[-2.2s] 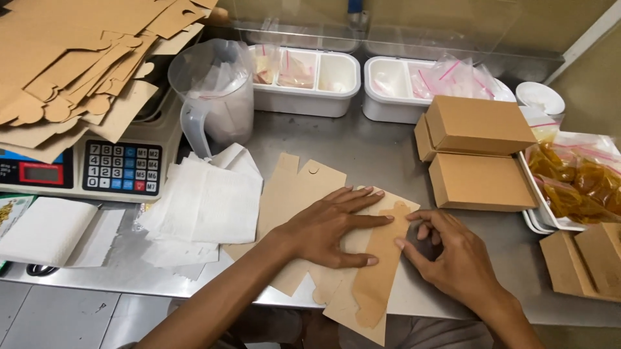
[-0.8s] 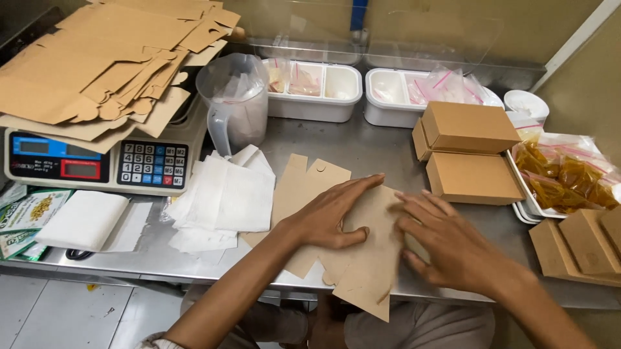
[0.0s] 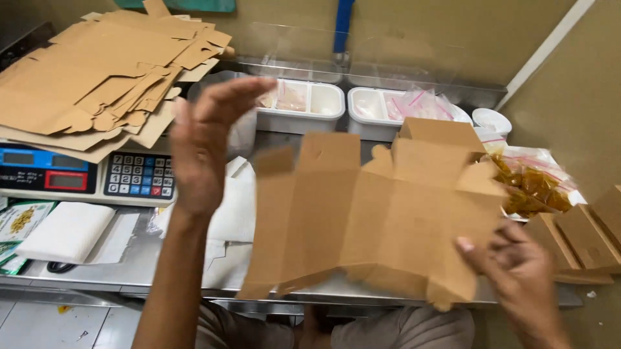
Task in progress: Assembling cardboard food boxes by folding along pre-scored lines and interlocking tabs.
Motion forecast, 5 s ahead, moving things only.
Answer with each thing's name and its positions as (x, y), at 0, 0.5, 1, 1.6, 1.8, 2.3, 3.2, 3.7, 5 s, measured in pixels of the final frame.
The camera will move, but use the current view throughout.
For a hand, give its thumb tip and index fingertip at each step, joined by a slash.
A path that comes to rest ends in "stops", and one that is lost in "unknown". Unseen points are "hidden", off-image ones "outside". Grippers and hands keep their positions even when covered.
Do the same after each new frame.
flat die-cut cardboard box blank: (364, 218) (340, 243) (328, 239) stops
left hand: (178, 106)/(257, 89) (373, 256)/(377, 217) (378, 270)/(392, 231) (373, 276)/(384, 236) stops
right hand: (461, 245)/(484, 247) (425, 250)/(424, 246) (391, 265)/(386, 242) (395, 232)/(411, 235) (392, 245)/(410, 242) (385, 274)/(404, 263) (393, 243)/(410, 239) (385, 267)/(401, 259) (392, 256)/(405, 248)

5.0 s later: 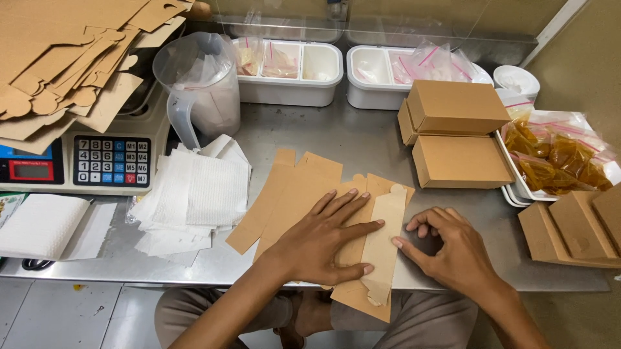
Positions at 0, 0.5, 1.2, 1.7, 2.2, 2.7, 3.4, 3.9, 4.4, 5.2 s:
flat die-cut cardboard box blank: (323, 230) (323, 231) (342, 236) (425, 224) (353, 227) (346, 219) (354, 229) (353, 224) (342, 199) (328, 181)
left hand: (370, 271)/(384, 224) (371, 271)/(384, 224) (346, 229)/(358, 191) outside/(298, 275) (383, 277)/(374, 231) (385, 275)/(374, 227) (367, 281)/(368, 240) (415, 286)/(424, 233) (392, 241)/(395, 220) (381, 294)/(362, 230)
right hand: (397, 243)/(411, 234) (389, 270)/(402, 257) (442, 265)/(420, 257) (519, 225)/(566, 266) (424, 239)/(432, 225) (402, 244)/(413, 220) (444, 271)/(449, 239) (448, 261)/(449, 255) (406, 272)/(393, 253) (364, 226)/(369, 228)

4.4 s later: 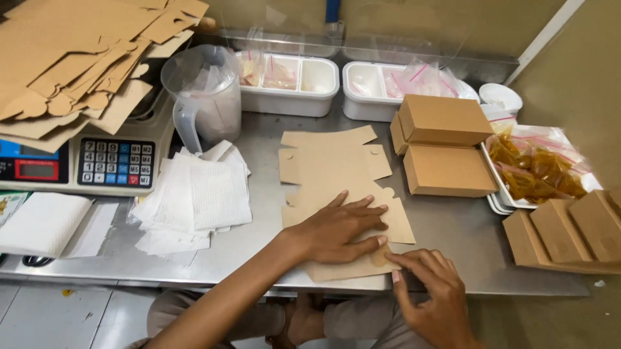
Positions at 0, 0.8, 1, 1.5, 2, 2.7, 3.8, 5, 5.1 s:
flat die-cut cardboard box blank: (338, 204) (325, 186) (320, 183) (322, 181) (321, 182) (322, 182) (321, 177) (328, 177) (329, 177)
left hand: (384, 242)/(388, 224) (374, 293)/(357, 233) (362, 290)/(352, 229) (364, 287)/(350, 230) (361, 290)/(348, 233) (338, 264)/(346, 237) (291, 254)/(269, 230) (309, 227)/(306, 214) (310, 229)/(309, 214)
right hand: (398, 274)/(386, 255) (359, 229)/(363, 231) (350, 224)/(353, 219) (357, 247)/(344, 210) (354, 227)/(345, 206) (351, 250)/(336, 200) (353, 243)/(317, 206) (319, 238)/(307, 196) (319, 239)/(306, 197)

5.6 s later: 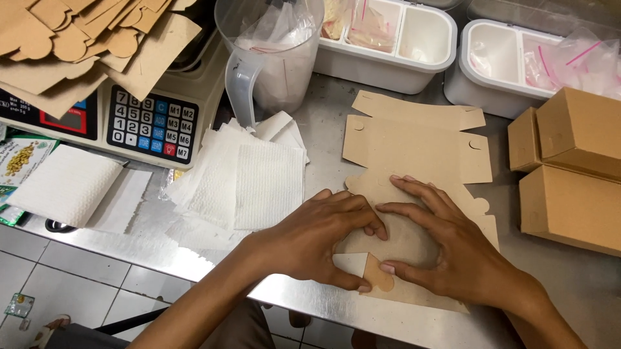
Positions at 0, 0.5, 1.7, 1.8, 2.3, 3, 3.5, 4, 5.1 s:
flat die-cut cardboard box blank: (415, 194) (416, 197) (423, 210) (425, 207) (437, 199) (432, 187) (428, 191) (425, 191) (419, 188)
left hand: (365, 294)/(381, 241) (374, 261)/(379, 239) (374, 301)/(364, 273) (380, 284)/(370, 267) (384, 238)/(386, 222) (454, 277)/(425, 254) (456, 291)/(439, 254) (453, 292)/(435, 261) (458, 296)/(449, 259)
right hand: (382, 270)/(375, 211) (383, 270)/(375, 212) (479, 293)/(455, 275) (483, 293)/(464, 272) (493, 270)/(503, 276) (496, 271)/(472, 258) (465, 273)/(477, 240) (469, 256)/(479, 222) (465, 255)/(465, 224)

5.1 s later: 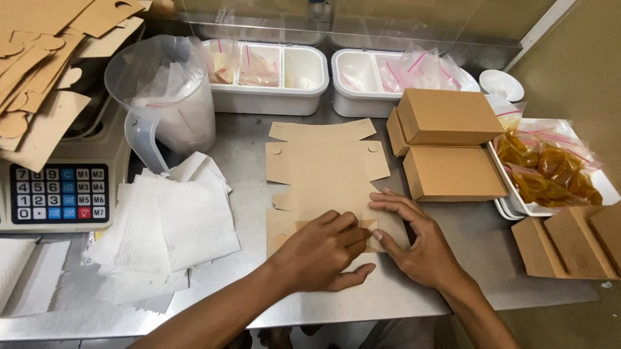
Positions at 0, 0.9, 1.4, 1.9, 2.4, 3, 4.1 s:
flat die-cut cardboard box blank: (327, 189) (323, 184) (322, 178) (329, 179) (332, 179) stops
left hand: (375, 266)/(365, 240) (280, 259)/(273, 232) (289, 260)/(283, 230) (308, 266)/(307, 249) (298, 227)/(295, 219) (306, 251)/(300, 219) (310, 241)/(301, 215)
right hand: (375, 233)/(368, 208) (335, 222)/(297, 220) (326, 225)/(301, 231) (336, 224)/(314, 235) stops

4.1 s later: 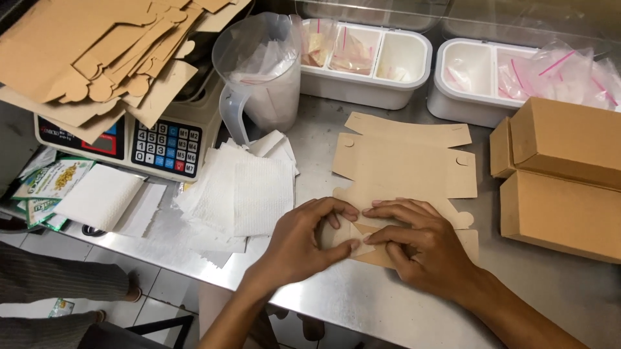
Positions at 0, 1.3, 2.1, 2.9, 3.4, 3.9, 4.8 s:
flat die-cut cardboard box blank: (404, 189) (396, 213) (392, 222) (396, 227) (400, 222) (407, 260) (420, 281)
left hand: (359, 246)/(356, 217) (337, 269)/(353, 281) (357, 283)/(370, 238) (336, 281)/(347, 276) (349, 268)/(337, 271) outside outside
right hand: (389, 239)/(366, 244) (471, 298)/(450, 298) (435, 295)/(438, 264) (470, 308)/(457, 291) (515, 312)/(500, 297) outside outside

